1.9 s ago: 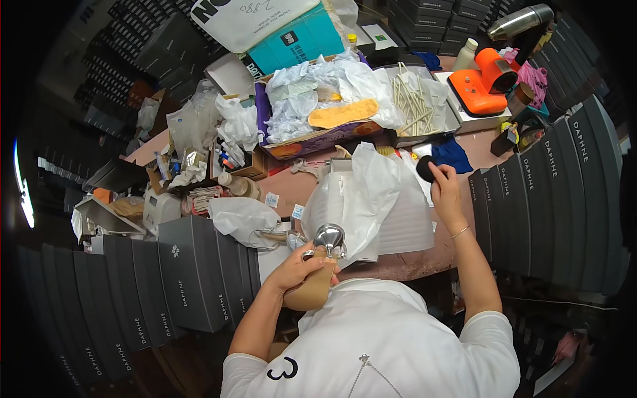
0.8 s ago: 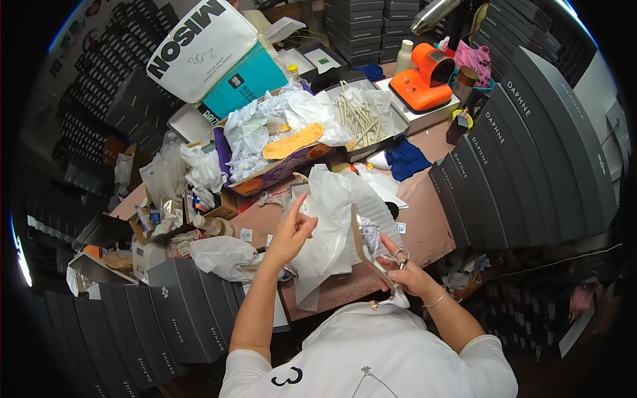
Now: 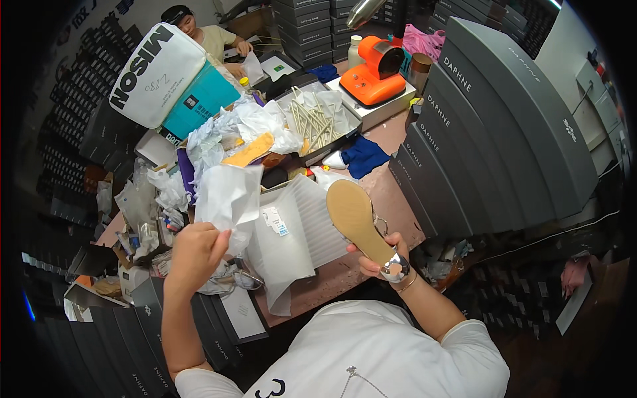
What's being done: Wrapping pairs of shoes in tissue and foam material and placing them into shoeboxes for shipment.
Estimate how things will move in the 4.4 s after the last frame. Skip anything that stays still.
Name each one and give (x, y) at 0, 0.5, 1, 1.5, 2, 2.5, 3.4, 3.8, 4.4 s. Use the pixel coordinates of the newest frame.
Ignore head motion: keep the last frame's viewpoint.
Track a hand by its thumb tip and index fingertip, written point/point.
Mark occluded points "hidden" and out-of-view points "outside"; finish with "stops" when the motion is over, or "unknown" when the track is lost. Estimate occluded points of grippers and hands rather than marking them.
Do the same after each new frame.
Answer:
silver high-heeled sandal: (363, 229) (307, 271) (291, 275) (285, 268) (281, 269) (271, 270) (270, 278) (266, 283) (247, 321)
white tissue shoe bag: (229, 202) (242, 255) stops
white wiping cloth: (333, 177) (333, 177) (333, 177) (333, 177) (333, 177) (333, 177) (335, 175) (300, 162) (183, 241)
left hand: (223, 233)/(211, 246) (279, 297)/(273, 277) (258, 271)/(270, 261) (281, 285)/(266, 274) (277, 283)/(262, 277) (241, 293)/(231, 271) (241, 253)/(264, 238) (230, 263)/(256, 240) (217, 310)/(233, 287)
right hand: (389, 235)/(353, 232) (332, 277)/(297, 275) (314, 279)/(283, 285) (316, 267)/(286, 278) (310, 268)/(283, 279) (297, 269)/(270, 283) (325, 179)/(329, 177) (306, 162)/(312, 164) (175, 237)/(173, 234)

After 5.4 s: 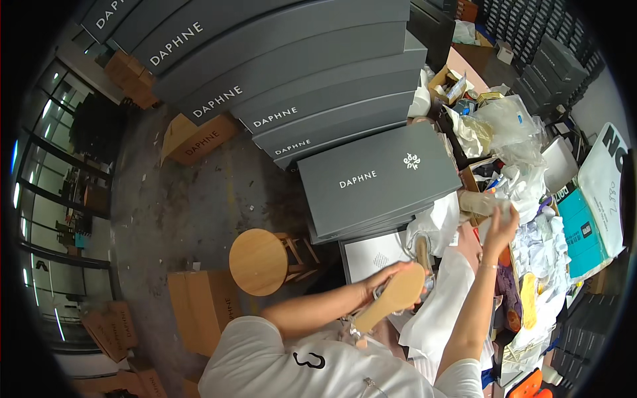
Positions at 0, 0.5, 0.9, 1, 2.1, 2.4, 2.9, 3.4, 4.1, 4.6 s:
silver high-heeled sandal: (390, 300) (377, 307) (386, 336) (388, 345) (387, 348) (383, 352) (382, 351) (384, 353) (390, 357) (388, 358)
white wiping cloth: (501, 211) (481, 235) (414, 347) (415, 350) (411, 353) (412, 351) (419, 346) (417, 350) (409, 363) (404, 366)
left hand: (408, 264)/(427, 273) (393, 266)/(417, 278) (412, 305)/(430, 313) (417, 317)/(433, 324) (417, 322)/(432, 328) (416, 325)/(431, 331) (415, 326)/(429, 333) (416, 326)/(429, 335) (421, 335)/(436, 341) (418, 337)/(433, 341)
right hand: (496, 209)/(509, 206) (487, 219)/(487, 214) (403, 355)/(410, 350) (399, 357)/(407, 354) (399, 358)/(407, 357) (398, 359)/(406, 358) (403, 357)/(408, 356) (402, 360)/(408, 357) (399, 370)/(409, 368) (394, 371)/(403, 369)

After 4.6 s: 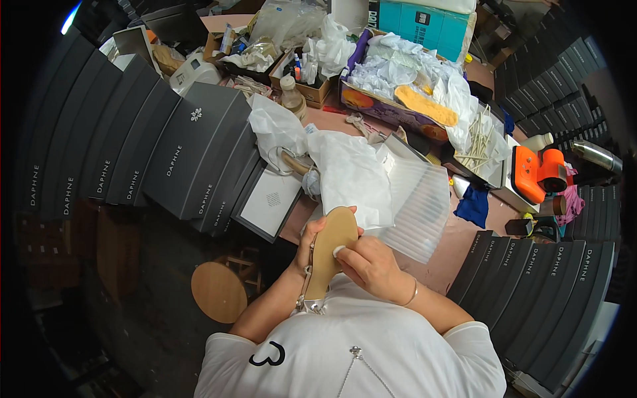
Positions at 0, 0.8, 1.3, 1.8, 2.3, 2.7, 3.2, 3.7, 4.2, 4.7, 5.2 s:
silver high-heeled sandal: (324, 258) (322, 252) (320, 252) (317, 251) (320, 255) (323, 253) (327, 239) (328, 229) (335, 224) (330, 236) (333, 255)
white wiping cloth: (339, 251) (335, 251) (315, 256) (328, 270) (335, 245) (350, 252) (480, 195) (420, 108) stops
yellow brush with red handle: hidden hidden hidden hidden hidden hidden (440, 162) (440, 162) (431, 166) (472, 170) (333, 226)
left hand: (320, 216)/(353, 209) (314, 206)/(341, 202) (307, 208)/(334, 200) (301, 206)/(334, 197) (311, 213)/(347, 206) (313, 209)/(349, 202) (314, 196)/(347, 192) (316, 188)/(345, 187) (328, 186)/(354, 186) (319, 193)/(351, 190) (331, 204)/(365, 204)
right hand: (344, 263)/(341, 254) (338, 263)/(334, 255) (321, 275)/(312, 265) (334, 278)/(330, 272) (342, 261)/(334, 252) (356, 261)/(353, 253) (480, 179)/(483, 176) (437, 116)/(437, 113) (438, 174)/(438, 173) (470, 182)/(475, 170) (356, 256)/(343, 235)

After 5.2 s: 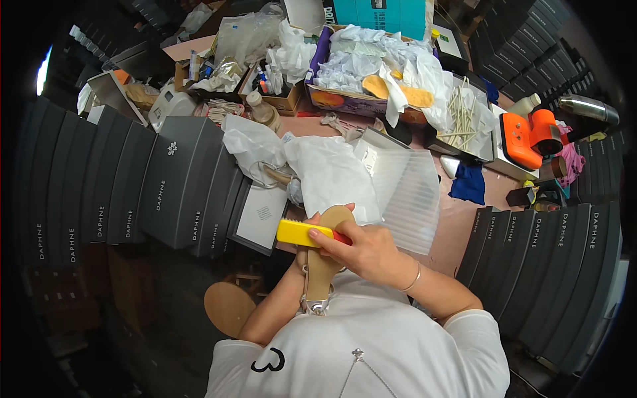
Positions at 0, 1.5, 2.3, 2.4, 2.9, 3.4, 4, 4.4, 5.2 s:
silver high-heeled sandal: (321, 261) (302, 240) (293, 218) (299, 219) (301, 224) (296, 224) (323, 241) (320, 232) (305, 247)
yellow brush with red handle: (311, 235) (438, 180) (451, 191) stops
left hand: (310, 212)/(347, 205) (283, 196)/(318, 185) (240, 189)/(264, 179) (235, 201)/(261, 184) (284, 217)/(298, 208) (269, 236)/(291, 208) (303, 230)/(337, 234) (306, 233)/(328, 223) (289, 252)/(304, 237)
right hand: (343, 260)/(324, 242) (438, 198)/(442, 182) (318, 271)/(316, 228) (326, 264)/(316, 231) (357, 259)/(352, 251) (310, 241)/(316, 218) (331, 272)/(327, 251) (319, 276)/(316, 249) (345, 231)/(347, 201)

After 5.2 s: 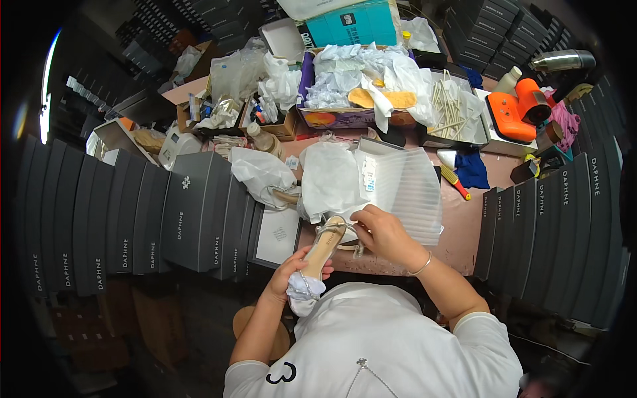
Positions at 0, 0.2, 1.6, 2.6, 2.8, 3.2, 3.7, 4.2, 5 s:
silver high-heeled sandal: (320, 257) (314, 262) (332, 258) (405, 227) (381, 250) (401, 245) hidden hidden hidden
silver high-heeled sandal: (288, 198) (288, 198) (288, 198) (288, 198) (288, 198) (288, 198) (288, 198) (304, 182) (305, 180)
white tissue shoe bag: (330, 179) (330, 179) (330, 179) (326, 183) (322, 185) (382, 199) (443, 224) (435, 219) (435, 219)
left hand: (304, 262)/(317, 247) (302, 266)/(313, 251) (340, 250)/(342, 253) (299, 185)/(300, 175) (328, 195)/(333, 182) (335, 231)/(339, 219) (380, 261)/(389, 238) (297, 196)/(297, 187) (316, 199)/(302, 189)
right hand: (352, 234)/(349, 206) (342, 225)/(341, 212) (369, 245)/(354, 206) (431, 265)/(399, 239) (413, 275)/(388, 245) (402, 234)/(395, 235) (446, 226)/(441, 220) (374, 257)/(374, 225) (334, 239)/(336, 192)

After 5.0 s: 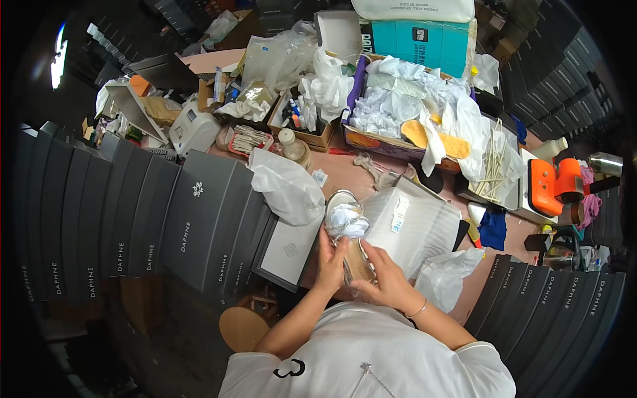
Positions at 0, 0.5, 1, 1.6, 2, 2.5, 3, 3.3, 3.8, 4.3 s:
silver high-heeled sandal: (350, 242) (358, 287) (330, 262) (387, 245) (443, 278) (422, 343) (371, 337) (397, 324) hidden hidden
white tissue shoe bag: (287, 186) (287, 186) (287, 186) (298, 174) (370, 237) (340, 214) (354, 231) (370, 245) (402, 260) (384, 267)
left hand: (343, 237)/(328, 217) (349, 259)/(344, 246) (327, 244)/(319, 232) (312, 201)/(314, 190) (348, 271)/(341, 252) (338, 239)/(340, 212) (335, 246)/(346, 234) (339, 250)/(348, 240) (403, 323)/(427, 321) (340, 294)/(341, 260)
right hand: (354, 285)/(368, 238) (358, 251)/(358, 225) (343, 293)/(347, 244) (392, 286)/(397, 233) (439, 284)/(436, 238) (426, 342)/(417, 291) (371, 316)/(361, 280) (412, 285)/(384, 277) (402, 260)/(395, 241) (384, 274)/(370, 251)

